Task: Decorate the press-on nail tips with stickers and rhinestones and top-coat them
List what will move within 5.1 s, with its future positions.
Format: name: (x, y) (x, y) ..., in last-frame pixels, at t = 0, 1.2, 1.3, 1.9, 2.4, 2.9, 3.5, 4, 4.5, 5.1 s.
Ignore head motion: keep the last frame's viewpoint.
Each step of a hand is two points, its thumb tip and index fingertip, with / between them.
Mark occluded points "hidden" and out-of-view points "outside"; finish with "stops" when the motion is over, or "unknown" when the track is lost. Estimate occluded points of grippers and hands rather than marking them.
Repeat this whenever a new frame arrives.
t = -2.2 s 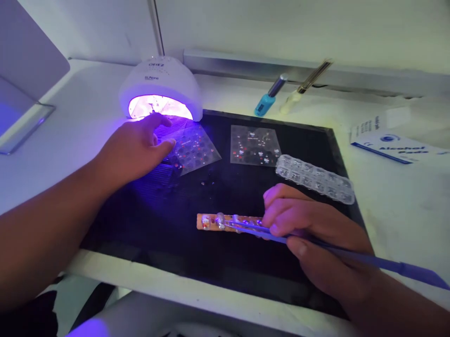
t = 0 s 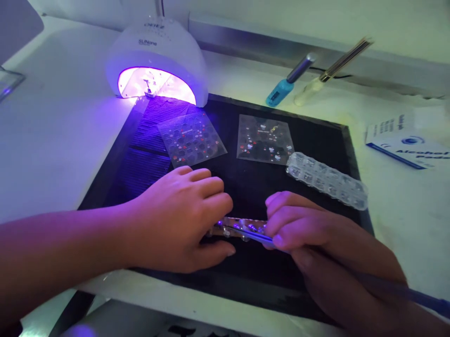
long blue-grey tweezers: (337, 268) (347, 250) (348, 250) (348, 266) (355, 274) (348, 274) (352, 275) (333, 233) (329, 231) (324, 228)
left hand: (271, 243)/(259, 222) (263, 240)/(260, 227) (263, 237)/(263, 227) (269, 224)/(265, 231) (253, 233)/(259, 238) (251, 235)/(259, 242) (254, 238)/(260, 243) (264, 243)/(263, 216) (264, 236)/(257, 226) (263, 235)/(257, 226)
right hand: (328, 244)/(318, 257) (336, 228)/(326, 238) (338, 235)/(330, 241) (360, 255)/(356, 263) (356, 260)/(350, 260) (357, 272)/(344, 273) (352, 261)/(346, 271) (349, 221)/(336, 225) (336, 216)/(327, 223) (326, 217)/(325, 225)

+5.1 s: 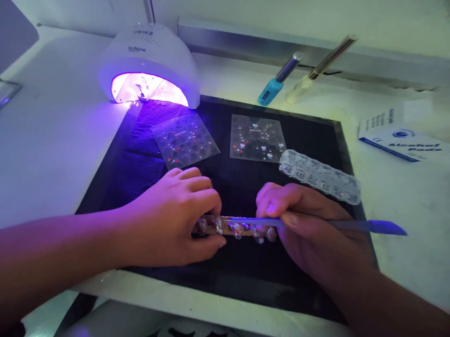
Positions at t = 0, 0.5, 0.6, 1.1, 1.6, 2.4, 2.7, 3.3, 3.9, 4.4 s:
long blue-grey tweezers: (314, 224) (312, 220) (311, 220) (312, 220) (314, 220) (328, 204) (327, 201) (323, 199) (319, 199) (314, 203)
left hand: (257, 233)/(252, 224) (258, 231)/(253, 225) (257, 231)/(253, 225) (258, 231)/(254, 225) (251, 236)/(264, 236) (253, 234)/(264, 231) (252, 235)/(264, 232) (252, 231)/(266, 229) (255, 229)/(265, 230) (242, 208)/(258, 204)
right hand: (316, 213)/(314, 221) (313, 212)/(312, 216) (313, 210)/(312, 214) (311, 211)/(311, 214) (310, 212)/(311, 217) (337, 189)/(334, 198) (340, 192)/(338, 196) (338, 190)/(340, 194) (340, 192)/(338, 193) (352, 192)/(346, 193)

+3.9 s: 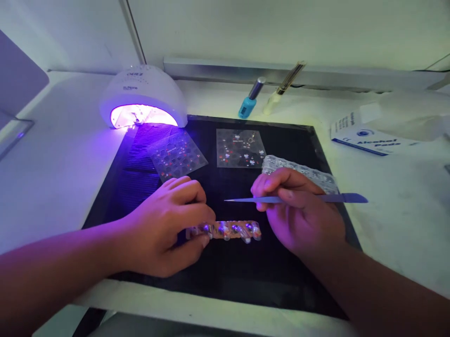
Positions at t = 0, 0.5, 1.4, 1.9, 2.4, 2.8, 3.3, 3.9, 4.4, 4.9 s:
long blue-grey tweezers: (295, 199) (291, 203) (289, 208) (347, 325) (340, 324) hidden (338, 319) (352, 321) (338, 294) (329, 282)
clear sticker sheet with red and white designs: (177, 155) (177, 155) (170, 163) (195, 199) (206, 240) (205, 272) (211, 262) (216, 269) stops
left hand: (245, 232)/(254, 232) (230, 214)/(244, 209) (218, 158)/(222, 137) (233, 201)/(238, 178) (236, 239)/(254, 209) (239, 250)/(247, 241) (243, 247)/(261, 226) (252, 245)/(265, 228) (249, 239)/(261, 234) (247, 236)/(256, 240)
right hand: (312, 192)/(307, 193) (320, 191)/(314, 192) (335, 198)/(322, 203) unknown

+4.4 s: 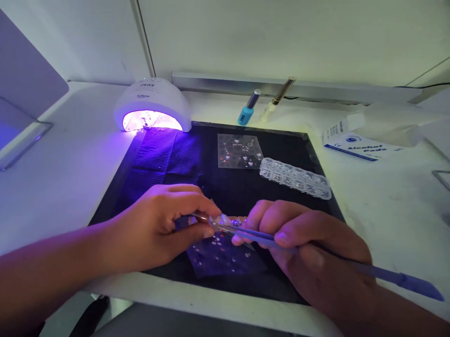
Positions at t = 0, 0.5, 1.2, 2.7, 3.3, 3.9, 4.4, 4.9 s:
long blue-grey tweezers: (327, 257) (320, 249) (319, 258) (314, 262) (321, 255) (316, 254) (313, 253) (312, 250)
clear sticker sheet with red and white designs: (222, 248) (220, 246) (219, 245) (221, 251) (213, 256) (177, 170) (180, 166) (180, 166)
left hand: (251, 227)/(262, 223) (250, 224)/(258, 228) (248, 227)/(254, 232) (250, 233)/(258, 237) (251, 235)/(259, 230) (212, 157)/(210, 141) (227, 214)/(240, 225) (229, 226)/(247, 233)
right hand: (339, 247)/(319, 246) (327, 245)/(309, 241) (306, 247)/(299, 246) (317, 259)/(305, 258) (328, 248)/(318, 250) unknown

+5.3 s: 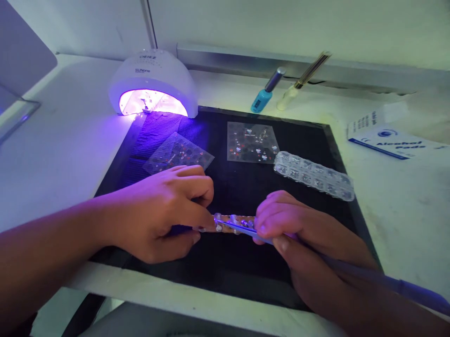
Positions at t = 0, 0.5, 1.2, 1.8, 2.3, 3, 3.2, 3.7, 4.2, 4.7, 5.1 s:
long blue-grey tweezers: (335, 264) (334, 262) (334, 260) (335, 259) (341, 246) (359, 211) (359, 211) (366, 206) (349, 198) (368, 211) (388, 243)
clear sticker sheet with red and white designs: (179, 156) (179, 156) (179, 156) (179, 156) (179, 156) (179, 156) (179, 156) (179, 156) (179, 156) (174, 166) (165, 157)
left hand: (234, 230)/(255, 237) (235, 228)/(254, 237) (237, 227)/(258, 235) (238, 230)/(260, 236) (239, 230)/(257, 233) (240, 224)/(257, 230) (241, 227)/(259, 234) (191, 122)/(189, 118) (226, 167)/(218, 142) (222, 163)/(230, 140) (221, 157)/(224, 146)
right hand: (309, 234)/(301, 245) (308, 230)/(300, 242) (307, 229)/(301, 238) (310, 232)/(301, 236) (334, 225)/(330, 224) (365, 197)/(367, 192) (362, 197)/(366, 193) (366, 178)/(369, 178) (359, 177)/(360, 175) (393, 184)/(388, 184) (417, 210)/(395, 211)

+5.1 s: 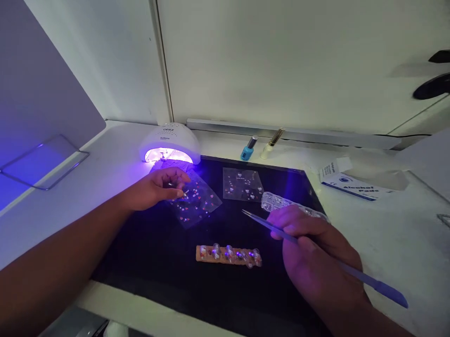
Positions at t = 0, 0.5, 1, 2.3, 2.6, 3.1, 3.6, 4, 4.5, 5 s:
long blue-grey tweezers: (325, 256) (296, 284) (309, 277) (313, 277) (311, 291) (315, 300) (316, 301) (313, 277) (313, 285) (314, 285)
clear sticker sheet with red and white designs: (193, 198) (202, 231) (205, 227) (231, 209) (232, 205) (237, 202) (234, 207) (237, 209) (239, 212) (242, 218)
left hand: (225, 196)/(227, 187) (229, 223)/(234, 209) (233, 225)/(241, 195) (240, 230)/(247, 224) (241, 230)/(249, 218) (247, 233)/(252, 215) (252, 238)/(257, 228) (253, 242)/(259, 227) (257, 246)/(264, 241) (253, 247)/(261, 242)
right hand: (335, 234)/(326, 235) (318, 276)/(306, 289) (321, 265)/(308, 267) (330, 270)/(316, 270) (326, 279)/(314, 284) (318, 281)/(305, 283) (329, 295)/(310, 295) (333, 270)/(319, 267) (319, 278)/(306, 276) (315, 276)/(301, 273)

